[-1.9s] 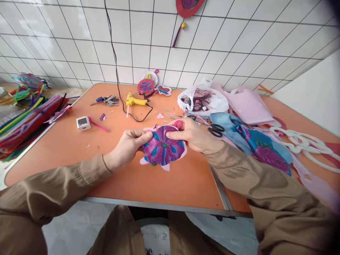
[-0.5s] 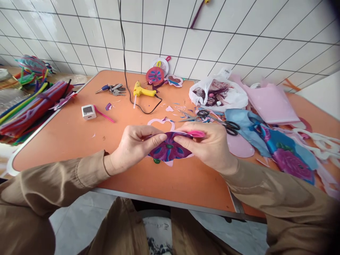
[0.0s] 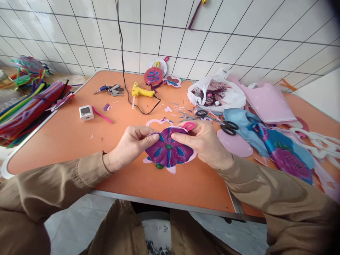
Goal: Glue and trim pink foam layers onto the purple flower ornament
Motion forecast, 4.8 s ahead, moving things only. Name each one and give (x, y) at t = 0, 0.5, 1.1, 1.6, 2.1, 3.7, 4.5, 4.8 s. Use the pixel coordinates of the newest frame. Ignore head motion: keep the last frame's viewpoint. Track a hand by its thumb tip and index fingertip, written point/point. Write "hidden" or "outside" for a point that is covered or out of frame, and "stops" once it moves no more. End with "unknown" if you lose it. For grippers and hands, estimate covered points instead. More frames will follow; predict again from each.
purple flower ornament with tassel: (168, 147) (163, 138) (163, 142) (164, 142) (164, 148) (164, 152) (158, 141) (157, 138)
left hand: (165, 136)/(161, 145) (157, 128)/(152, 138) (161, 134)/(156, 144) (151, 142)/(167, 135) (157, 142)/(164, 142) (164, 141)/(152, 151) (159, 131)/(151, 140) (157, 128)/(149, 138)
right hand: (169, 135)/(175, 139) (167, 132)/(168, 134) (168, 134)/(169, 138) (172, 137)/(168, 136) (169, 143)/(164, 132) (173, 125)/(173, 142) (174, 121)/(172, 135) (165, 133)/(169, 136)

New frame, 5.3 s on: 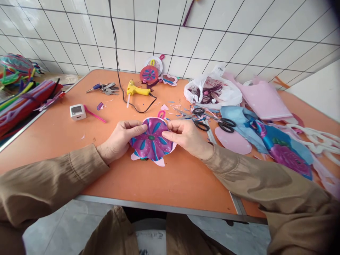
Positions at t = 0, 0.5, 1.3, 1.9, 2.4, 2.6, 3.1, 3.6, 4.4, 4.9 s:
purple flower ornament with tassel: (151, 139) (149, 138) (152, 144) (152, 145) (153, 146) (153, 143) (136, 116) (138, 118) (139, 118) (147, 129)
left hand: (153, 127)/(147, 135) (153, 127)/(150, 132) (157, 136)/(153, 142) (158, 136)/(154, 142) (145, 115)/(151, 139) (154, 131)/(151, 141) (135, 111)/(132, 116) (134, 111)/(133, 116) (136, 112)/(134, 117) (149, 123)/(145, 130)
right hand: (160, 133)/(172, 138) (162, 137)/(175, 139) (162, 133)/(165, 141) (161, 132)/(165, 139) (162, 133)/(167, 140) (163, 129)/(167, 138) (164, 127)/(159, 119) (163, 128)/(158, 117) (167, 119)/(164, 114) (156, 121)/(154, 118)

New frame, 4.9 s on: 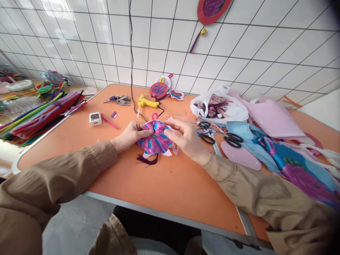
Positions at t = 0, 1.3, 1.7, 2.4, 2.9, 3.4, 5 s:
purple flower ornament with tassel: (155, 137) (159, 147) (161, 143) (159, 137) (157, 136) (156, 137) (158, 160)
left hand: (158, 132)/(153, 138) (165, 143)/(160, 144) (163, 142)/(158, 146) (161, 140)/(155, 143) (159, 138)/(154, 143) (157, 138)/(154, 141) (159, 162)/(151, 166)
right hand: (164, 130)/(163, 128) (164, 136)/(166, 142) (168, 131)/(170, 137) (167, 135)/(171, 141) (166, 140)/(169, 143) (179, 120)/(172, 138) (175, 131)/(171, 128)

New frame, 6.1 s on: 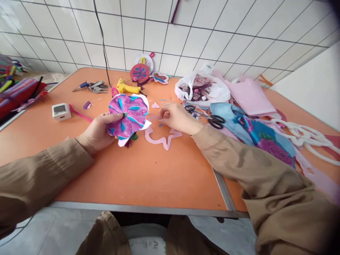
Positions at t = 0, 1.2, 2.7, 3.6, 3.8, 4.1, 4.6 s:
purple flower ornament with tassel: (126, 115) (138, 128) (139, 127) (139, 129) (137, 129) (138, 130) (140, 129)
pink foam flower outline cutout: (161, 130) (135, 134) (135, 129) (132, 129) stops
left hand: (127, 114)/(128, 122) (134, 115)/(134, 129) (140, 129)/(137, 133) (139, 134)/(138, 132) (135, 122)/(137, 132) (136, 122)/(138, 132) unknown
right hand: (161, 119)/(161, 119) (139, 116)/(146, 119) (143, 110)/(150, 114) (140, 114)/(148, 119) (139, 114)/(148, 118) (139, 115)/(147, 119) (142, 117)/(149, 116)

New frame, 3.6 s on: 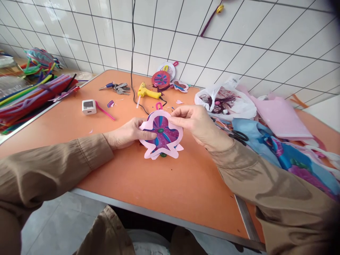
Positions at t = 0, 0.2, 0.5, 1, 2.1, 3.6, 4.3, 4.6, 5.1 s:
purple flower ornament with tassel: (160, 132) (160, 132) (160, 133) (161, 132) (160, 136) (160, 139) stops
pink foam flower outline cutout: (161, 132) (161, 132) (160, 132) (161, 132) (161, 136) (161, 139) stops
left hand: (161, 137)/(158, 135) (160, 125)/(157, 135) (160, 125)/(158, 135) unknown
right hand: (164, 118)/(170, 123) (163, 118)/(170, 123) (163, 119)/(170, 123) (165, 121)/(172, 121) (161, 119)/(166, 124) (160, 121)/(169, 130) (163, 121)/(170, 130) (163, 121)/(170, 130) (161, 123)/(169, 132)

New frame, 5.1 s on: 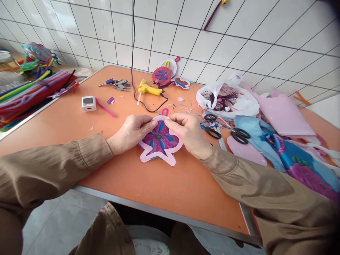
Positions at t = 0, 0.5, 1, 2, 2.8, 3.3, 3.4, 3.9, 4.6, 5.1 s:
purple flower ornament with tassel: (159, 137) (159, 137) (160, 138) (158, 143) (156, 142) (157, 140) (156, 139) (155, 134) (154, 132) (155, 129)
pink foam flower outline cutout: (160, 137) (160, 138) (160, 139) (158, 145) (156, 143) (157, 141) (156, 140) (155, 135) (155, 133) (155, 130)
left hand: (160, 122)/(154, 133) (162, 119)/(152, 132) (157, 114)/(152, 131) (164, 133)/(156, 136) (165, 122)/(154, 136) (164, 121)/(154, 134) (163, 121)/(155, 134) (160, 115)/(153, 129) (157, 113)/(154, 126) (139, 96)/(152, 123)
right hand: (163, 120)/(170, 129) (164, 117)/(171, 128) (165, 117)/(171, 129) (169, 130)/(167, 133) (162, 124)/(167, 132) (161, 122)/(162, 129) (161, 122)/(162, 129) (164, 121)/(167, 130) (163, 123)/(172, 132) (166, 121)/(177, 131)

